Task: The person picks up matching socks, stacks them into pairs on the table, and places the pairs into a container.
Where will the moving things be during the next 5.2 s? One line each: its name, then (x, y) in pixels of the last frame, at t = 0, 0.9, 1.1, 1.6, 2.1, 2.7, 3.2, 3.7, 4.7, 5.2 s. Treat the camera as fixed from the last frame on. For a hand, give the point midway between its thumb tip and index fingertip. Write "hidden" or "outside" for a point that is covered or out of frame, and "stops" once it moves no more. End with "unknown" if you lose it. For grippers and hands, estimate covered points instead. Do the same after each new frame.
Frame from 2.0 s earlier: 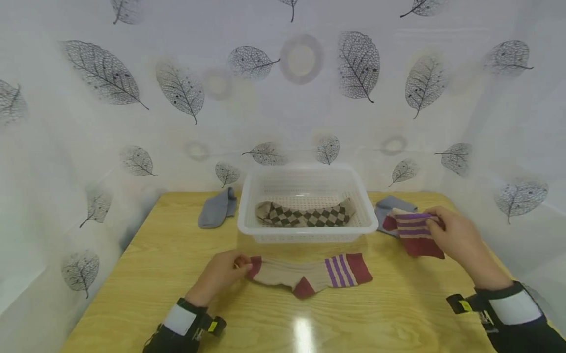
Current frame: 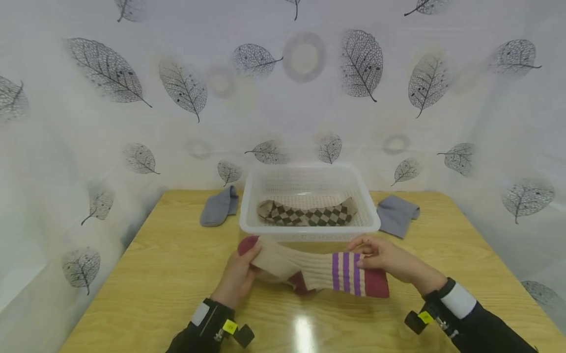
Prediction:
beige sock with purple stripes and maroon ends: (294, 283) (294, 283) (294, 283) (294, 283) (294, 283) (305, 289) (305, 270) (308, 293) hidden hidden
beige sock with purple stripes and maroon ends: (311, 269) (307, 270) (307, 270) (308, 270) (307, 271) (306, 269) (307, 256) (308, 272) stops
left hand: (260, 241) (255, 256) (255, 257) (257, 262) (249, 259) (252, 260) (248, 254) (254, 260) (292, 287) (288, 300)
right hand: (353, 258) (354, 255) (355, 255) (355, 257) (365, 264) (362, 262) (369, 249) (355, 258) (317, 291) (317, 301)

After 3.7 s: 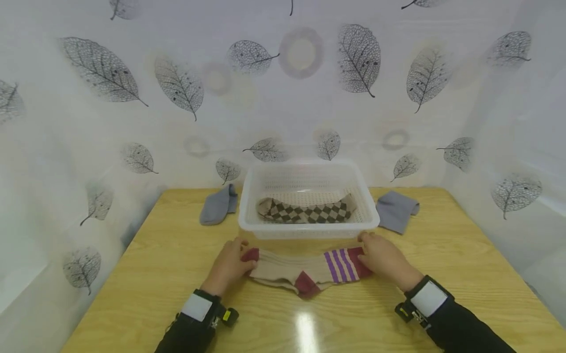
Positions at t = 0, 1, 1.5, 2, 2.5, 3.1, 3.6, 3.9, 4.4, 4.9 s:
beige sock with purple stripes and maroon ends: (307, 290) hidden hidden hidden (305, 291) (305, 293) (304, 291) (303, 280) (304, 241) (303, 203)
beige sock with purple stripes and maroon ends: (308, 269) (306, 268) (305, 272) (306, 271) (307, 274) (308, 275) (306, 273) (305, 261) (306, 226) (305, 191)
left hand: (254, 258) (292, 283) (289, 297) (281, 283) (249, 252) (257, 263) (255, 257) (250, 247) (243, 214) (249, 171)
right hand: (354, 254) (316, 287) (317, 297) (324, 286) (371, 261) (362, 267) (359, 258) (360, 243) (366, 218) (361, 175)

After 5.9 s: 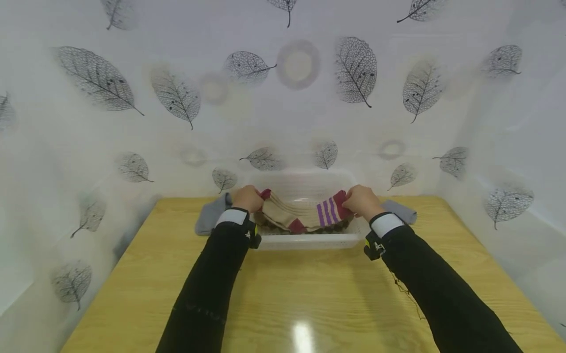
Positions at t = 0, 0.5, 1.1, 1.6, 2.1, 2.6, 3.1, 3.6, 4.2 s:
gray sock: (210, 215) (210, 215) (210, 215) (210, 215) (210, 215) (210, 215) (214, 214) (232, 238) (260, 276)
left hand: (258, 206) (261, 212) (259, 213) (260, 211) (257, 205) (229, 199) (210, 232) unknown
right hand: (346, 205) (347, 209) (345, 215) (344, 215) (343, 217) (334, 212) (334, 240) (329, 266) (307, 295)

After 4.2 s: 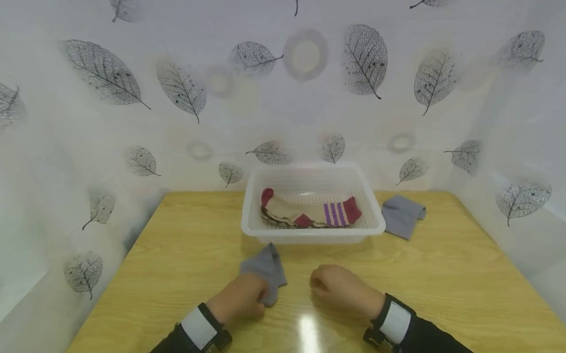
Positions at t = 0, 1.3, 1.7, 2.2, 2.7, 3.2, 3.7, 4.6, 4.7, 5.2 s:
gray sock: (266, 270) (300, 273) (313, 281) (313, 282) (313, 281) (313, 280) (314, 280) (317, 289) stops
left hand: (257, 307) (255, 273) (259, 283) (259, 282) (273, 294) (270, 296) (269, 291) (271, 263) (271, 264) (272, 270)
right hand: (313, 289) (348, 266) (361, 275) (360, 276) (352, 284) (350, 298) (359, 291) (345, 265) stops

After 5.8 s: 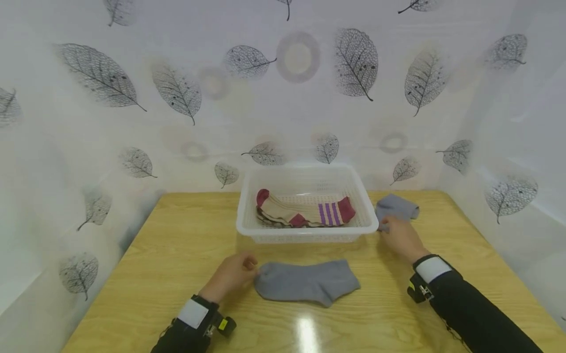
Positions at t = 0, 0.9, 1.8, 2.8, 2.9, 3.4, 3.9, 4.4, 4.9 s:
gray sock: (396, 210) (397, 227) (362, 256) (317, 256) (311, 261) (306, 280) (306, 280) (307, 264) (308, 260)
left hand: (257, 270) (260, 272) (278, 272) (281, 266) (275, 263) (268, 273) (260, 288) (259, 275) (264, 265)
right hand: (381, 230) (385, 245) (367, 238) (347, 241) (346, 245) (346, 276) (352, 275) (352, 263) (348, 267)

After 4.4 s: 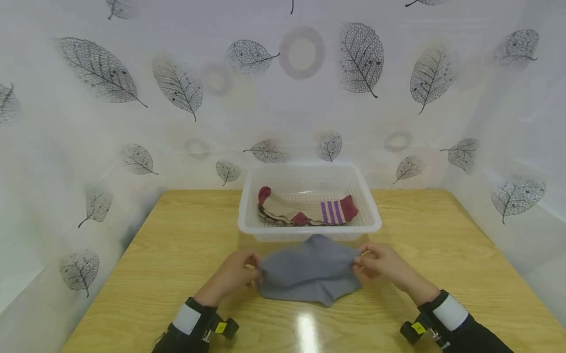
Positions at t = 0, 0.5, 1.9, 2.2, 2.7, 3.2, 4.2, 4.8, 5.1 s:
gray sock: (311, 291) (311, 291) (311, 291) (311, 291) (311, 291) (311, 291) (295, 275) hidden hidden
gray sock: (310, 263) (311, 259) (305, 258) (310, 278) (309, 278) (308, 278) (307, 249) (307, 188) (307, 197)
left hand: (261, 273) (265, 263) (256, 256) (263, 268) (266, 274) (265, 275) (258, 245) (260, 184) (264, 190)
right hand: (355, 262) (351, 266) (353, 258) (353, 268) (350, 272) (351, 277) (358, 246) (353, 186) (344, 193)

